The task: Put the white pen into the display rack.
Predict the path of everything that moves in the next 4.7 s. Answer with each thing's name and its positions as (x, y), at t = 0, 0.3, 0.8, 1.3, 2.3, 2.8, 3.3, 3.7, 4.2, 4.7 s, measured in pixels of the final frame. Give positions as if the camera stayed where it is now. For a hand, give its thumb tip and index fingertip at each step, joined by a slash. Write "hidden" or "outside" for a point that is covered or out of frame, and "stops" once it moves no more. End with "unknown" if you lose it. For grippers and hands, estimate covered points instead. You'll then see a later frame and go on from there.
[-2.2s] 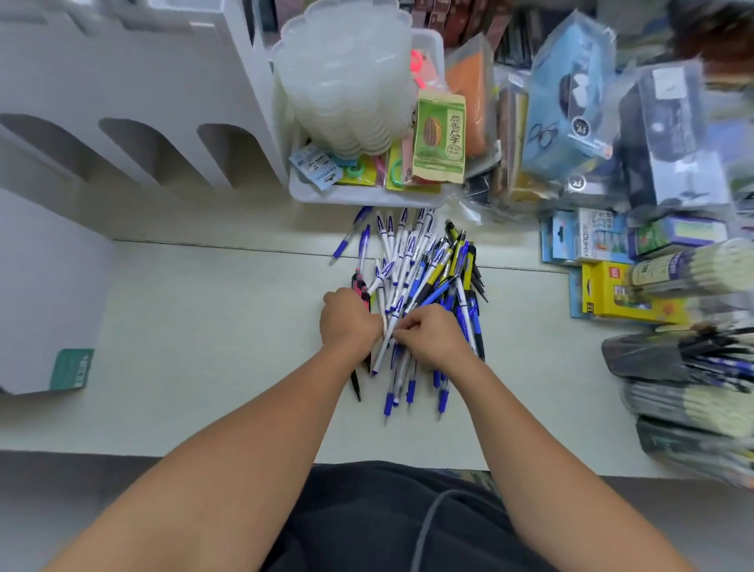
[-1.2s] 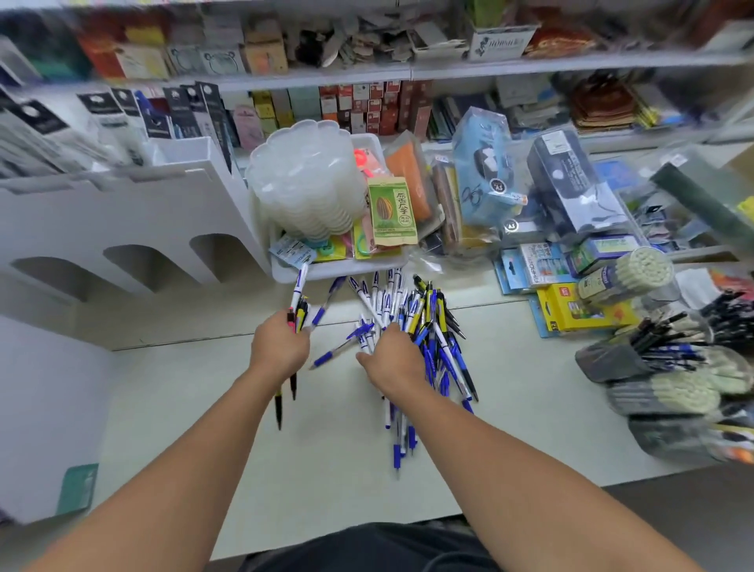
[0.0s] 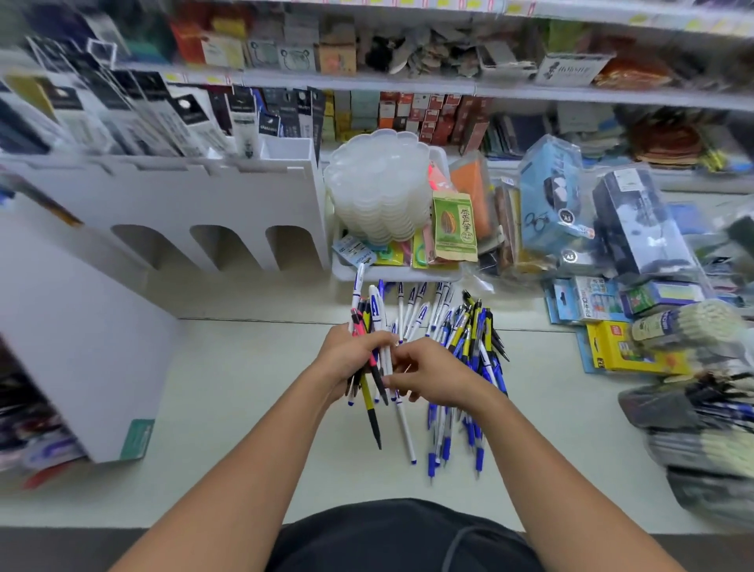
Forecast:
bunch of pink and black pens: (366, 354) (355, 315) (356, 308) (354, 308) (392, 354) (393, 365) (384, 364) (393, 352) (386, 348) (357, 390)
bunch of white pens: hidden hidden hidden hidden hidden hidden hidden (419, 320) (464, 306) (435, 372)
yellow and black pen: (368, 395) (387, 343) (389, 333) (422, 308) (419, 341) (417, 359) (415, 335) (414, 319) (413, 299) (380, 374)
clear blue-capped pen: hidden hidden hidden hidden hidden hidden hidden (409, 302) (419, 286) (390, 342)
left hand: (396, 342)/(389, 345) (365, 292)/(363, 296) (367, 281)/(363, 283) (384, 279)/(378, 289) (413, 366)/(408, 359) (435, 364)/(434, 359) (423, 373)/(422, 350) (423, 373)/(426, 339) (410, 358)/(401, 345) (389, 390)/(379, 383)
right hand: (384, 380)/(394, 383) (441, 329)/(401, 346) (423, 347)/(398, 346) (437, 334)/(428, 333) (434, 282)/(411, 271) (419, 340)/(423, 348) (404, 332)/(410, 341) (421, 294)/(415, 307) (493, 269)/(485, 273) (383, 338)/(388, 338)

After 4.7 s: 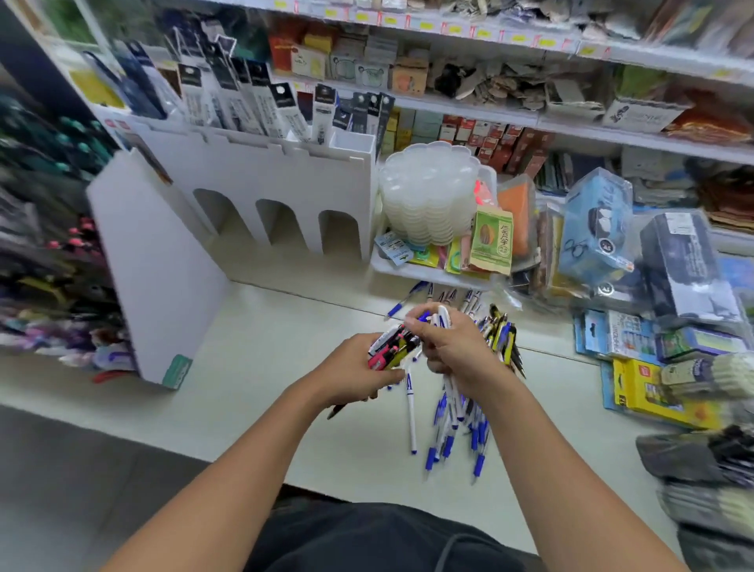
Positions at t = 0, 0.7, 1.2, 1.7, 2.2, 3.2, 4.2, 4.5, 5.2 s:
bunch of pink and black pens: (375, 363) (162, 423) outside outside outside outside outside outside outside
bunch of white pens: (449, 360) (207, 432) (16, 376) outside outside hidden hidden hidden hidden
yellow and black pen: (398, 354) (170, 362) outside outside outside outside (30, 290) hidden hidden
clear blue-capped pen: (412, 327) (175, 380) outside outside outside outside outside outside outside
left hand: (403, 370)/(396, 361) (175, 431)/(169, 418) outside outside outside outside outside outside outside
right hand: (407, 320)/(411, 320) (158, 383)/(166, 401) (33, 300)/(12, 331) outside outside outside (20, 287)/(27, 292) outside/(2, 267) outside

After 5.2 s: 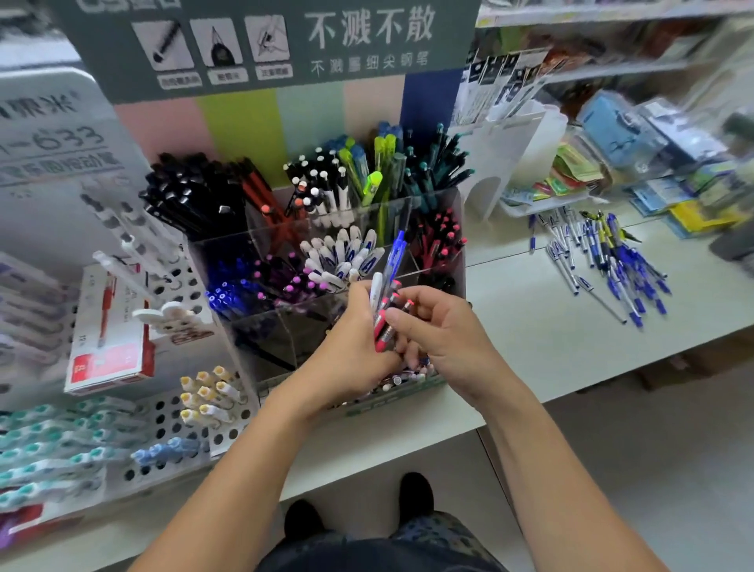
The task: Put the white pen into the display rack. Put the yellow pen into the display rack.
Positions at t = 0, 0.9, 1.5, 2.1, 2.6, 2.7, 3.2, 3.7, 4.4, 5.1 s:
bunch of pink and black pens: (386, 330) (470, 207) hidden hidden hidden hidden hidden hidden hidden hidden
clear blue-capped pen: (391, 269) (372, 247) (363, 270) (271, 261) hidden hidden hidden hidden hidden hidden
white pen with blue clip: (375, 297) (345, 282) (332, 305) (200, 349) (230, 307) (250, 296) (434, 234) hidden hidden hidden
left hand: (398, 353)/(399, 297) (364, 278)/(380, 277) (349, 301)/(354, 312) (190, 314)/(214, 323) (224, 305)/(234, 306) (245, 296)/(253, 299) (340, 303)/(307, 269) (325, 284)/(294, 258) (315, 292)/(286, 264) (617, 336)/(589, 319)
right hand: (384, 318)/(385, 308) (474, 197)/(469, 194) (412, 248)/(428, 232) (286, 244)/(281, 249) (248, 303)/(255, 289) (284, 284)/(267, 264) (467, 213)/(456, 220) (362, 258)/(371, 228) (335, 291)/(376, 213) (672, 344)/(676, 335)

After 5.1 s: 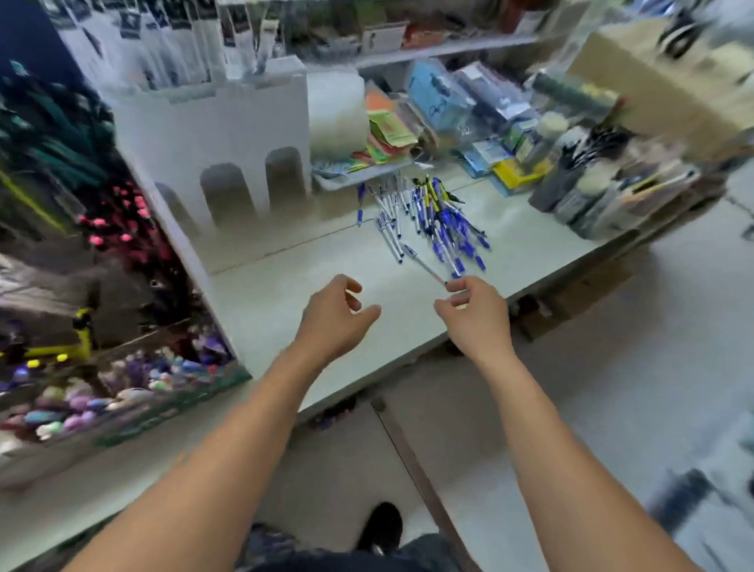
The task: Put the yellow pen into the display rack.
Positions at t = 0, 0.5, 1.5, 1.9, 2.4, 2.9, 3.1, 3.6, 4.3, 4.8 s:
bunch of yellow and black pens: (430, 195) (430, 195) (411, 200) (413, 208) (423, 182) (419, 205) (416, 203) (411, 214) (415, 224) (337, 289)
clear blue-capped pen: hidden hidden (413, 208) (416, 221) (436, 192) (432, 202) (432, 200) (430, 212) (430, 211) (349, 269)
clear blue-capped pen: hidden hidden (378, 217) (372, 228) (379, 194) (391, 194) (382, 197) (377, 201) (395, 196) (303, 276)
white pen with blue clip: hidden hidden hidden (384, 256) (390, 226) (401, 222) (393, 230) (399, 228) (404, 223) (330, 297)
left hand: (378, 300)/(360, 287) (385, 224)/(349, 221) (411, 245)/(380, 231) (380, 245)/(376, 247) (381, 208)/(388, 211) (407, 203)/(410, 205) (395, 209)/(400, 212) (412, 198)/(401, 214) (421, 207)/(426, 220) (357, 267)/(349, 275)
right hand: (435, 300)/(442, 290) (436, 269)/(450, 262) (409, 212)/(418, 201) (416, 224)/(424, 211) (423, 187)/(431, 191) (413, 196)/(406, 209) (413, 201)/(413, 210) (411, 216)/(411, 224) (412, 191)/(406, 211) (320, 239)/(333, 271)

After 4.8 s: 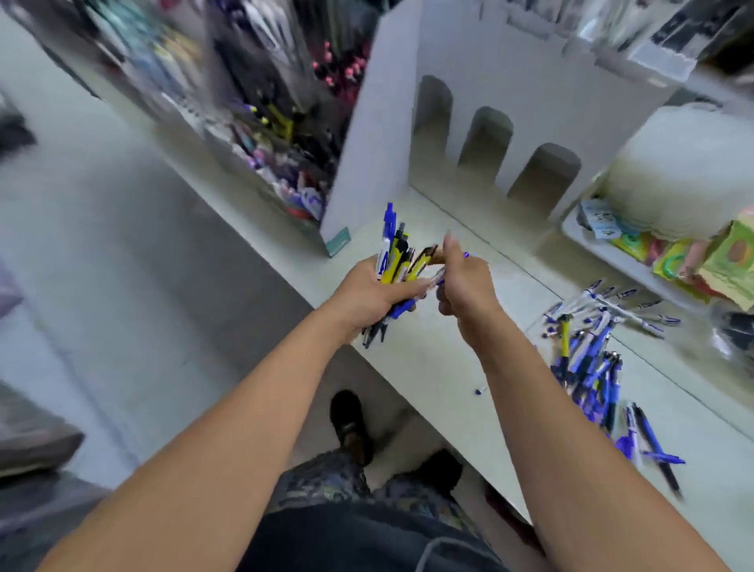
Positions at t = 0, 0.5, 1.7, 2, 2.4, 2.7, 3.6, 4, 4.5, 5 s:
bunch of yellow and black pens: (397, 274) (93, 155) outside outside outside outside outside (94, 0) outside outside
clear blue-capped pen: (436, 281) (253, 176) outside hidden hidden hidden hidden hidden hidden hidden
clear blue-capped pen: (388, 232) (178, 140) outside outside (203, 0) (255, 55) (253, 76) (259, 97) (262, 74) (271, 75)
white pen with blue clip: (382, 269) (179, 177) (160, 8) (160, 5) (185, 36) (230, 85) (222, 111) (224, 125) (225, 104) (230, 100)
left hand: (429, 283)/(421, 280) (226, 193)/(213, 193) (191, 16)/(180, 25) (185, 19)/(181, 22) (200, 54)/(198, 47) (230, 112)/(241, 106) (240, 100)/(257, 116) (238, 112)/(252, 137) (250, 90)/(258, 113) (248, 120)/(259, 109)
right hand: (449, 233)/(424, 265) (255, 160)/(249, 163) outside outside outside/(188, 29) (210, 46)/(227, 73) (254, 96)/(255, 100) (245, 110)/(240, 114) (275, 99)/(272, 96) (295, 90)/(287, 93)

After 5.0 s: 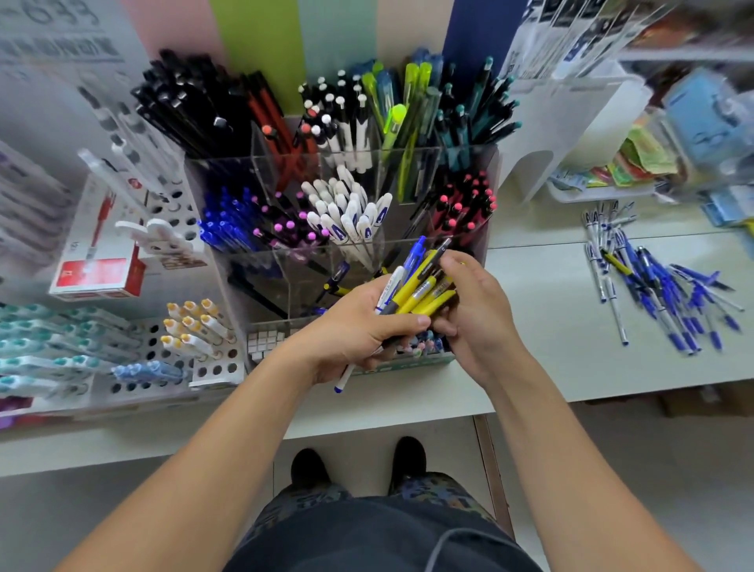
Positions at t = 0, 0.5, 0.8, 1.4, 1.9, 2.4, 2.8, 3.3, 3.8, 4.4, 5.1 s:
bunch of yellow and black pens: (424, 292) (403, 304) (380, 301) (362, 277) (343, 288) (305, 308) stops
clear blue-capped pen: (411, 262) (405, 274) (364, 263) (309, 273) (302, 299) (303, 289) (312, 284) (299, 283) (319, 291) (250, 194) hidden
white pen with blue clip: (373, 318) (366, 320) (339, 323) (289, 305) (280, 348) (279, 348) (293, 311) (274, 333) (281, 335) (208, 310) (255, 283)
left hand: (429, 318)/(431, 300) (420, 322)/(411, 312) (370, 287)/(364, 307) (323, 294)/(314, 314) (301, 313)/(318, 316) (302, 306)/(318, 316) (345, 326)/(310, 315) (320, 311)/(305, 302) (300, 294)/(309, 306) (192, 265)/(223, 268) (268, 275)/(268, 265)
right hand: (438, 256)/(425, 265) (411, 273)/(423, 285) (419, 256)/(422, 264) (378, 255)/(386, 261) (358, 271)/(369, 270) (352, 277)/(354, 271) (333, 296)/(340, 259) (362, 286)/(377, 273) (333, 254)/(326, 262) (247, 193)/(248, 185) (268, 249)/(269, 262)

